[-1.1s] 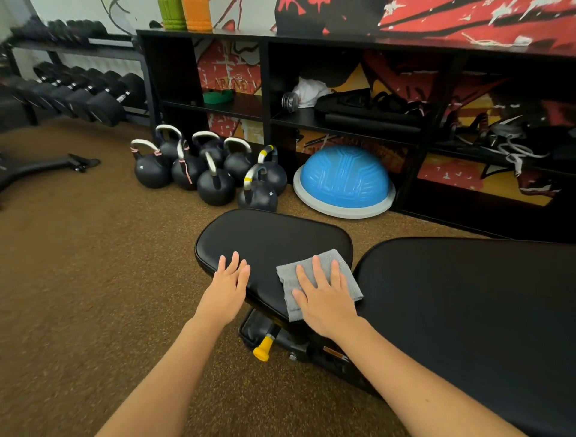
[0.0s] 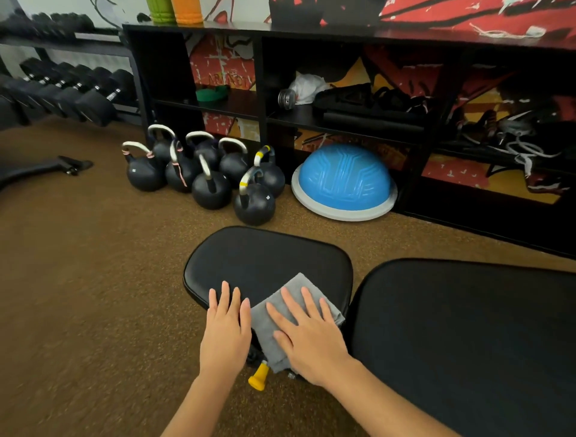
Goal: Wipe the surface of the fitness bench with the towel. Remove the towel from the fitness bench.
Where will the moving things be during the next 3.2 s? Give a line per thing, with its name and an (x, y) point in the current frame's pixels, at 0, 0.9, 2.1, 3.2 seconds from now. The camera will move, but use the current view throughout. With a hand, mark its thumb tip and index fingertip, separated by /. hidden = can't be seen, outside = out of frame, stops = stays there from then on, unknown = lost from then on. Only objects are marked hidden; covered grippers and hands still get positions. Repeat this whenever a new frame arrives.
gray folded towel: (295, 320) (310, 328) (419, 387) outside
left hand: (238, 300)/(228, 286) (298, 335)/(261, 315) (381, 374)/(366, 333) outside
right hand: (279, 325)/(276, 323) (333, 318)/(341, 279) (459, 393)/(457, 341) outside

